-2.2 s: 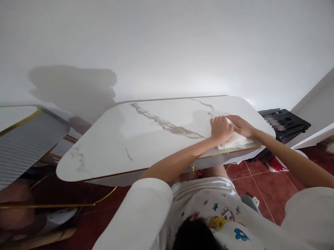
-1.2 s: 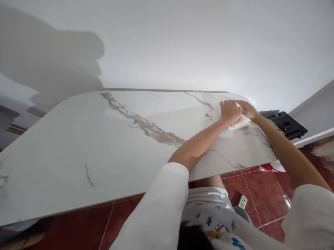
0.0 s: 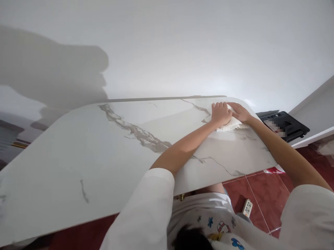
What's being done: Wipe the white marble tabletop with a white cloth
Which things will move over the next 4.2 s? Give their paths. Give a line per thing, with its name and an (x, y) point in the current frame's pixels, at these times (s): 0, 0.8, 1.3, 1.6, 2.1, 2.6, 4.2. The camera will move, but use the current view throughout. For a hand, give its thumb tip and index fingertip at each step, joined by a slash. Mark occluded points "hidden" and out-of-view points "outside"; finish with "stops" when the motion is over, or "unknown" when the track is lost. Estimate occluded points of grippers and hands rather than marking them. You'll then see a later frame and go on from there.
white cloth: (228, 120) (250, 155) (261, 143) (252, 127) (237, 111) (237, 112) outside
left hand: (228, 109)/(226, 107) (249, 139)/(243, 133) (261, 128)/(256, 123) (250, 114)/(247, 113) (237, 100)/(235, 100) (236, 102)/(234, 101) (5, 182)/(35, 165)
right hand: (228, 111)/(224, 103) (248, 143)/(240, 128) (258, 130)/(251, 120) (248, 116)/(244, 109) (236, 102)/(234, 97) (236, 104)/(233, 99) outside/(14, 168)

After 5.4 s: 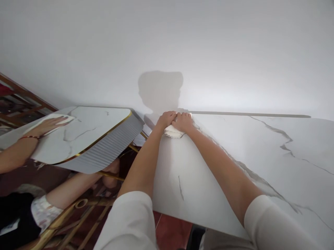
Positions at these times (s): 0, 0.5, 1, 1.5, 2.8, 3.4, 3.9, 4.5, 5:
white cloth: (175, 128) (177, 125) (171, 144) (156, 183) (194, 127) (195, 124) (190, 148) (187, 188) (208, 174)
right hand: (174, 121)/(179, 115) (176, 119)/(182, 115) (172, 135)/(179, 129) (154, 173)/(166, 155) (193, 119)/(197, 115) (195, 117)/(198, 112) (190, 138)/(194, 130) (188, 173)/(194, 158) (209, 161)/(211, 150)

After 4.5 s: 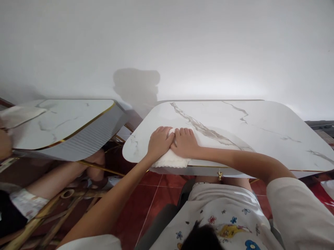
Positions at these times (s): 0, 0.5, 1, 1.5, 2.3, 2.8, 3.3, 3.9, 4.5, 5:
white cloth: (171, 153) (187, 143) (189, 117) (188, 110) (179, 137) (190, 159) (207, 126) (203, 110) (205, 109) (204, 124)
left hand: (172, 132)/(175, 131) (187, 125)/(189, 126) (188, 105)/(188, 109) (187, 98)/(188, 102) (181, 120)/(183, 121) (190, 137)/(192, 136) (207, 113)/(205, 115) (201, 97)/(202, 101) (202, 98)/(203, 101) (203, 109)/(203, 112)
right hand: (171, 141)/(176, 132) (188, 133)/(190, 127) (187, 110)/(190, 106) (187, 103)/(190, 100) (180, 127)/(184, 121) (191, 146)/(193, 137) (206, 119)/(206, 113) (203, 101)/(204, 101) (204, 101)/(205, 100) (204, 114)/(205, 111)

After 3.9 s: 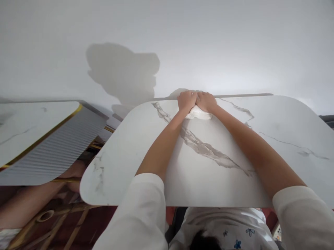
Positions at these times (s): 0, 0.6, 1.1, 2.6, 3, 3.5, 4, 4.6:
white cloth: (197, 110) (199, 109) (199, 130) (221, 127) (216, 110) (217, 109) (216, 139) (254, 178)
left hand: (193, 94)/(195, 98) (195, 94)/(196, 98) (195, 112)/(197, 115) (220, 110)/(218, 113) (214, 95)/(215, 99) (215, 94)/(216, 97) (216, 121)/(217, 122) (253, 155)/(250, 150)
right hand: (196, 98)/(198, 97) (198, 99)/(199, 96) (198, 118)/(199, 113) (219, 116)/(218, 110) (214, 100)/(214, 96) (216, 98)/(215, 94) (217, 125)/(216, 119) (252, 159)/(245, 143)

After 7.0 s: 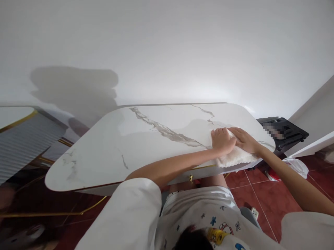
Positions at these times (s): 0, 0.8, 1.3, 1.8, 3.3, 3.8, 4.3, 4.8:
white cloth: (233, 151) (219, 119) (215, 112) (218, 115) (233, 124) (222, 111) (233, 110) (245, 121)
left hand: (231, 137)/(229, 133) (219, 108)/(218, 109) (216, 102)/(215, 103) (219, 105)/(217, 105) (234, 115)/(232, 113) (223, 104)/(222, 102) (235, 103)/(233, 102) (248, 113)/(244, 109)
right hand: (230, 141)/(224, 129) (218, 111)/(216, 107) (214, 105)/(213, 101) unknown

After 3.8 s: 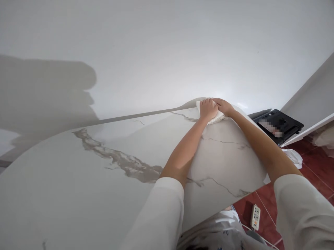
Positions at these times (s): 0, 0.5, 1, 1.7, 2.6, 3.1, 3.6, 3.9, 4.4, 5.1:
white cloth: (213, 113) (227, 110) (242, 123) (259, 166) outside (24, 201) (80, 144) (80, 145) (27, 211) outside
left hand: (215, 105)/(213, 102) (229, 102)/(226, 100) (246, 114)/(241, 109) (260, 155)/(253, 142) outside/(38, 200) (10, 182)/(43, 159) (68, 133)/(85, 122) (65, 135)/(82, 123) (16, 193)/(48, 168) (15, 243)/(49, 200)
right hand: (216, 105)/(210, 101) (229, 102)/(223, 98) (244, 115)/(237, 109) (257, 152)/(245, 141) outside/(14, 215) (9, 186)/(34, 164) (72, 134)/(81, 124) (69, 136)/(79, 125) (12, 199)/(40, 170) outside/(39, 207)

